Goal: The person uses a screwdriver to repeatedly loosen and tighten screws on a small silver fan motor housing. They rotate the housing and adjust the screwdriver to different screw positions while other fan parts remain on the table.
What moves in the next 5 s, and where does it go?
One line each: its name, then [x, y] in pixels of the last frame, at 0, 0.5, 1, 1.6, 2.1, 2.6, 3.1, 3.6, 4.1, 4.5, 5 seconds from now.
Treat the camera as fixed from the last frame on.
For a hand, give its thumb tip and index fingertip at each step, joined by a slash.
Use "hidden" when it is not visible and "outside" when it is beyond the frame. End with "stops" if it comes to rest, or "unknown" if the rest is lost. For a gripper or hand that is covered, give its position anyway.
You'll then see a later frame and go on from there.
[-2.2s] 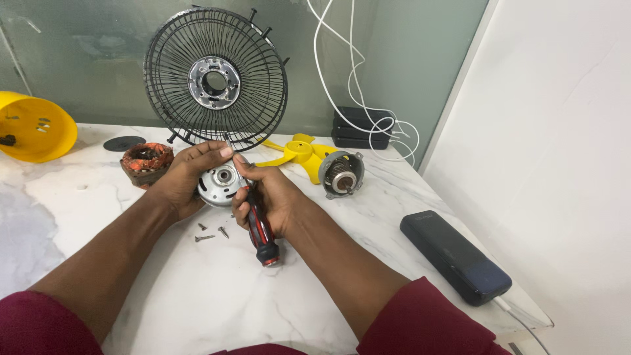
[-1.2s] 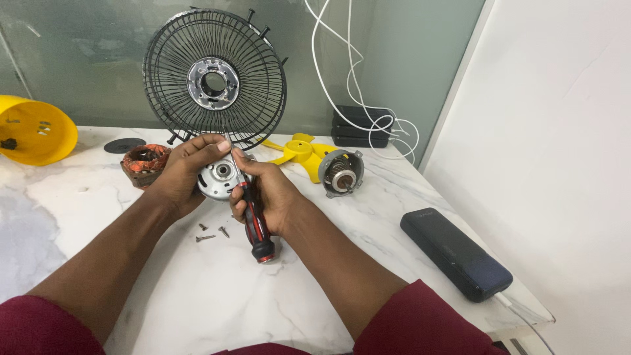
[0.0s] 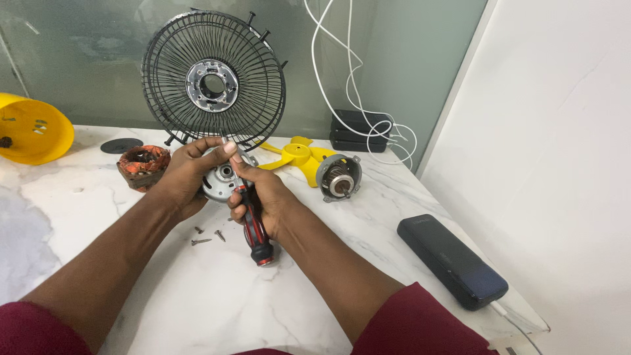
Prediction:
silver motor housing: [224, 177] [216, 165] [230, 150] [233, 166] [224, 169] [212, 168] [215, 166] [220, 168] stops
red and black screwdriver: [250, 215] [262, 215] [276, 201] [282, 199] [271, 184] [260, 177] [261, 185] [257, 197] stops
left hand: [228, 143]/[229, 145] [196, 123]/[217, 132] [215, 136]/[220, 132] [219, 150]/[232, 151] [212, 151]/[208, 149] [208, 148]/[203, 143] [207, 148]/[207, 141] [215, 143]/[222, 141] [218, 147]/[228, 149] [218, 150]/[225, 146] [216, 149]/[222, 143]
right hand: [234, 154]/[233, 170] [228, 156]/[237, 169] [249, 148]/[254, 155] [252, 147]/[254, 154] [268, 138]/[256, 133] [246, 149]/[238, 152] [235, 151]/[241, 164] [234, 151]/[236, 170] [237, 153]/[237, 172] [242, 150]/[243, 170] [238, 153]/[237, 172]

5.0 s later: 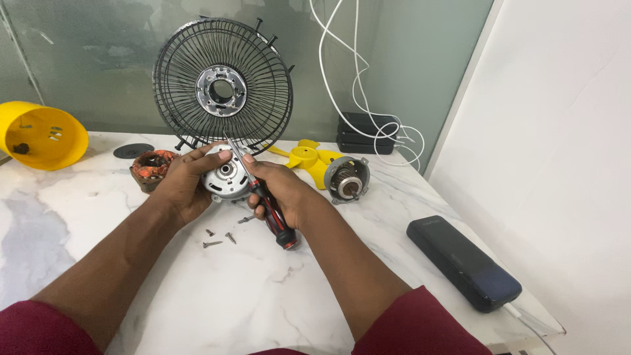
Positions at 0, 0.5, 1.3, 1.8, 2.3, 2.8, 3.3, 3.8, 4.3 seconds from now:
silver motor housing: [227, 174] [226, 173] [230, 170] [230, 167] [233, 165] [233, 168] [233, 164] [231, 169] [224, 159]
red and black screwdriver: [265, 201] [264, 201] [256, 201] [255, 201] [254, 200] [255, 200] [260, 198] [272, 188] [264, 199]
left hand: [224, 152]/[229, 146] [225, 153]/[229, 143] [230, 151]/[229, 140] [230, 146]/[229, 135] [232, 147]/[228, 135] [240, 142]/[230, 139] [226, 135]/[230, 138] [228, 141]/[227, 140] [217, 134]/[211, 129]
right hand: [245, 156]/[244, 174] [244, 154]/[245, 176] [247, 149]/[242, 168] [246, 147]/[242, 163] [246, 148]/[244, 162] [248, 148]/[245, 164] [256, 140]/[245, 163] [247, 150]/[248, 147] [247, 148]/[247, 161]

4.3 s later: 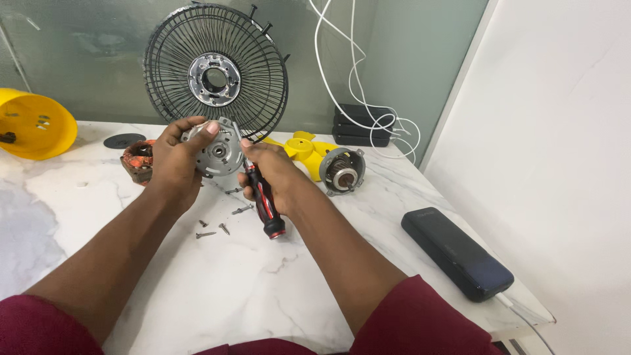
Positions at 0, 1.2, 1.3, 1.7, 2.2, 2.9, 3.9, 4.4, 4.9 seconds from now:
silver motor housing: [218, 150] [223, 164] [223, 164] [222, 171] [222, 175] [223, 175] [222, 170] stops
red and black screwdriver: [259, 190] [268, 196] [269, 196] [266, 195] [265, 198] [264, 198] [278, 183] [264, 189] [262, 192]
left hand: [211, 124]/[205, 119] [217, 129]/[223, 133] [219, 132]/[224, 136] [224, 140]/[230, 146] [224, 144]/[229, 151] [223, 143]/[231, 151] [218, 141]/[225, 147] [219, 140]/[224, 145] [215, 136]/[224, 144]
right hand: [242, 139]/[241, 152] [234, 141]/[236, 170] [237, 140]/[238, 171] [232, 150]/[241, 172] [232, 155]/[241, 176] [230, 155]/[242, 175] [256, 140]/[252, 147] [236, 152]/[237, 163] [236, 151]/[239, 167]

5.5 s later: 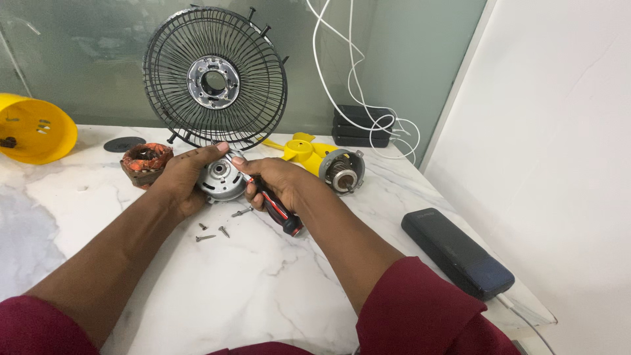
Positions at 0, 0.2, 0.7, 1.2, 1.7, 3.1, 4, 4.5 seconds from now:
silver motor housing: [222, 176] [220, 176] [221, 176] [221, 177] [222, 178] [204, 160] [215, 163] [217, 157]
red and black screwdriver: [265, 194] [263, 196] [265, 195] [265, 197] [263, 200] [268, 143] [263, 139] [276, 130]
left hand: [223, 145]/[225, 150] [222, 146]/[224, 151] [223, 145]/[228, 151] [223, 144]/[230, 151] [227, 150]/[231, 152] [200, 141]/[201, 150] [202, 134]/[203, 149] [234, 159]/[216, 142]
right hand: [232, 157]/[242, 173] [231, 159]/[241, 174] [235, 158]/[242, 174] [234, 158]/[244, 174] [233, 159]/[241, 175] [253, 146]/[266, 138] [241, 142]/[259, 129] [255, 128]/[274, 122]

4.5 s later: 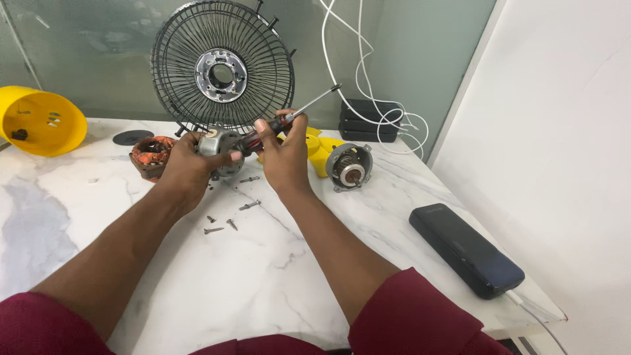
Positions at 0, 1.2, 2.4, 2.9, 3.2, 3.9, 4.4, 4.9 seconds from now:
red and black screwdriver: [279, 124] [285, 124] [298, 52] [274, 66] [253, 125] [262, 91] [268, 113] [267, 164]
left hand: [237, 153]/[219, 137] [213, 143]/[203, 140] [207, 143]/[212, 142] [202, 140]/[211, 142] [205, 141]/[214, 141] [201, 141]/[212, 144] [197, 136]/[208, 138] [212, 133]/[224, 131]
right hand: [258, 122]/[277, 116] [265, 118]/[284, 115] [266, 54]/[291, 46] [247, 72]/[271, 61] [226, 111]/[248, 107] [237, 91]/[259, 82] [248, 116]/[266, 105] [230, 141]/[243, 150]

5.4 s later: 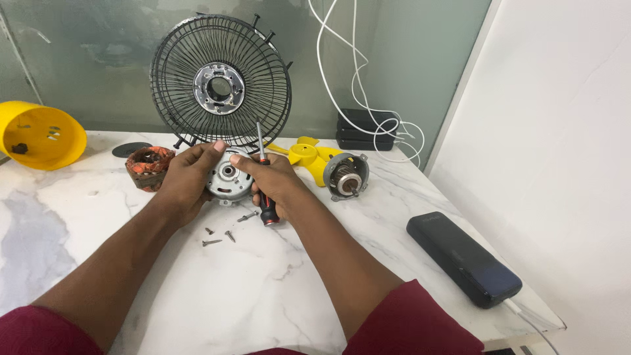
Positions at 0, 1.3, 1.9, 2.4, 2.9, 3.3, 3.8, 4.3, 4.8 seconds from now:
silver motor housing: [229, 175] [240, 153] [224, 177] [220, 178] [239, 158] [229, 164] [225, 178] stops
red and black screwdriver: [264, 177] [271, 176] [256, 175] [265, 179] [275, 180] [269, 179] [266, 201] stops
left hand: [217, 144]/[224, 153] [227, 152]/[221, 137] [206, 139]/[220, 149] [195, 132]/[220, 144] [222, 137]/[242, 148] [217, 139]/[233, 148] [220, 141]/[236, 156] [232, 158]/[238, 163] [224, 155]/[237, 165]
right hand: [232, 158]/[245, 171] [262, 141]/[261, 155] [233, 145]/[251, 167] [220, 163]/[235, 154] [253, 141]/[257, 152] [254, 140]/[254, 131] [234, 155]/[237, 172] [241, 158]/[244, 172] [233, 161]/[239, 181]

